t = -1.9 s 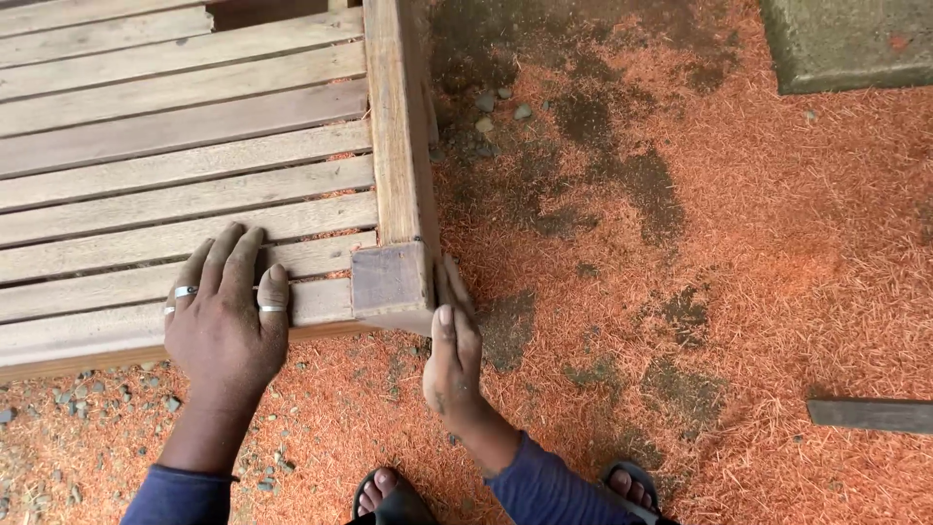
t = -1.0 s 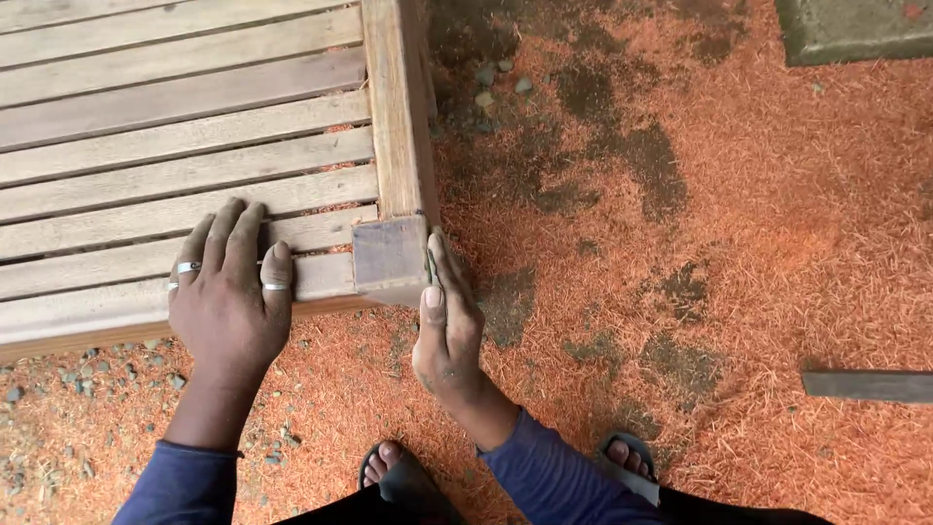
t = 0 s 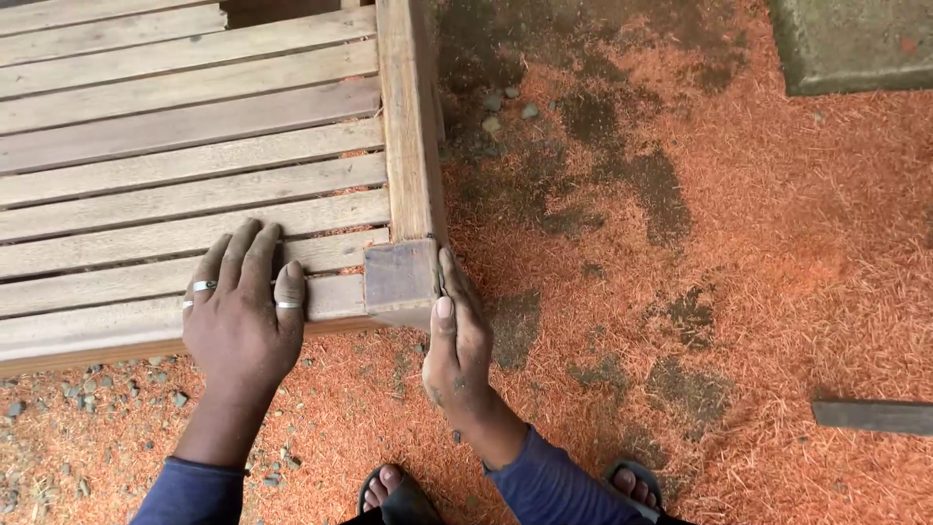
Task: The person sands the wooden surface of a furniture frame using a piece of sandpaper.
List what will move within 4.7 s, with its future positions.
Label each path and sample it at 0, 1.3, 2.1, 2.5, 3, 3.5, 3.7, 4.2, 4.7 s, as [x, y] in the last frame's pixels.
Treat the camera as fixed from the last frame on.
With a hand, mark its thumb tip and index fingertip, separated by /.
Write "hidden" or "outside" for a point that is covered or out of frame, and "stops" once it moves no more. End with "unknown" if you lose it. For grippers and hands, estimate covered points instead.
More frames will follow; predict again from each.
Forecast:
folded piece of dark sandpaper: [437, 271] [443, 291] [445, 302] [456, 301] [450, 290] [454, 284] [458, 286] [455, 278] [452, 277]
left hand: [295, 265]/[270, 226] [294, 262]/[270, 225] [295, 265]/[273, 227] [300, 268]/[279, 232] [302, 264]/[277, 227] [308, 265]/[284, 225] [307, 263]/[284, 223] [312, 261]/[291, 222] [321, 265]/[298, 224]
right hand: [446, 300]/[447, 254] [450, 312]/[449, 264] [449, 322]/[448, 274] [465, 319]/[449, 337] [460, 314]/[438, 316] [462, 298]/[453, 264] [469, 297]/[459, 271] [467, 292]/[449, 277] [463, 298]/[452, 268]

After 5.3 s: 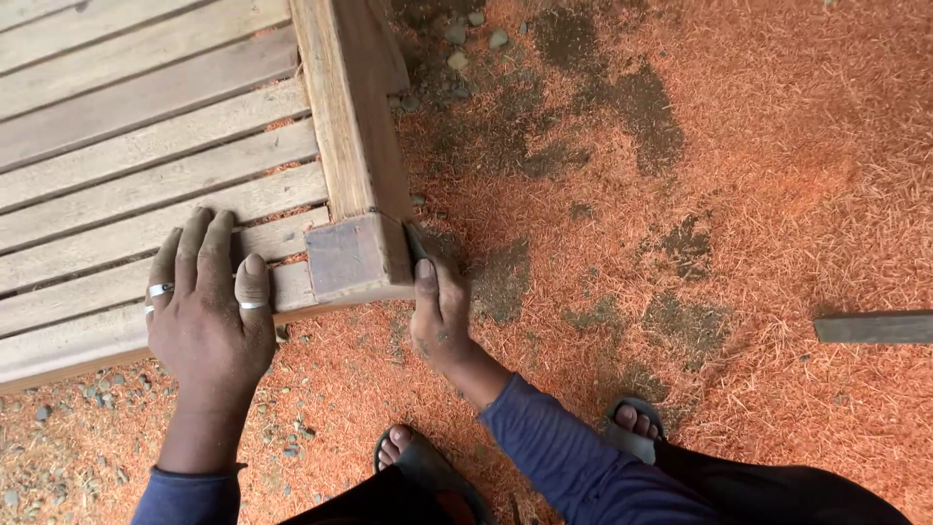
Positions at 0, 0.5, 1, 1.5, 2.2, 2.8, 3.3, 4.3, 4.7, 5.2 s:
folded piece of dark sandpaper: [414, 245] [434, 269] [439, 276] [438, 275] [440, 270] [448, 273] [437, 276] [408, 290] [450, 280] [453, 278]
left hand: [254, 256]/[224, 212] [255, 256]/[230, 215] [256, 259]/[230, 224] [258, 256]/[234, 221] [256, 251]/[233, 212] [265, 244]/[243, 213] [260, 245]/[239, 209] [258, 252]/[236, 212] [262, 252]/[242, 212] [264, 250]/[244, 219]
right hand: [423, 268]/[412, 231] [443, 285]/[432, 266] [448, 292]/[435, 301] [447, 289]/[440, 308] [450, 283]/[444, 298] [454, 288]/[439, 294] [444, 297]/[441, 261] [371, 345]/[425, 272] [429, 309]/[450, 264] [392, 322]/[462, 277]

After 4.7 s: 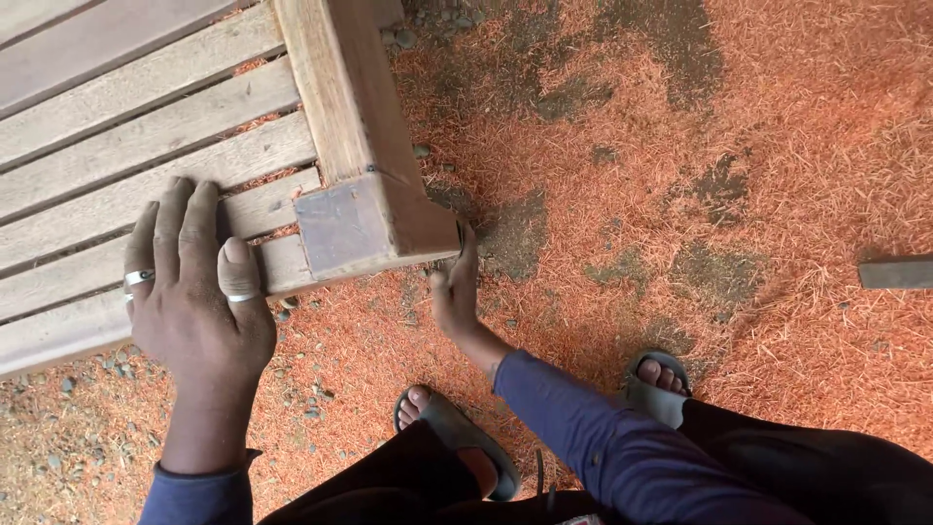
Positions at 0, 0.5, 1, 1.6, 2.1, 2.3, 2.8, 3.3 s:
left hand: [235, 232]/[208, 183] [238, 229]/[213, 190] [237, 234]/[211, 184] [239, 240]/[211, 190] [242, 242]/[214, 189] [243, 247]/[211, 193] [246, 255]/[211, 199] [246, 257]/[213, 204]
right hand: [439, 273]/[459, 219] [401, 286]/[472, 232] [393, 292]/[466, 230] [400, 277]/[467, 228] [405, 280]/[474, 248] [425, 260]/[473, 230] [431, 272]/[459, 234] [438, 274]/[459, 234]

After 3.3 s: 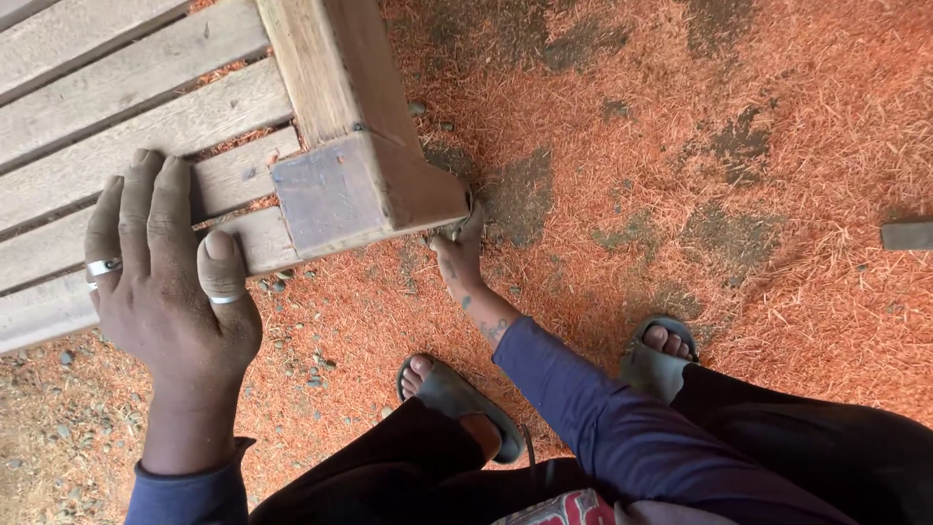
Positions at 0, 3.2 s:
left hand: [216, 224]/[175, 162] [307, 165]/[264, 66]
right hand: [437, 239]/[459, 196] [470, 210]/[460, 217]

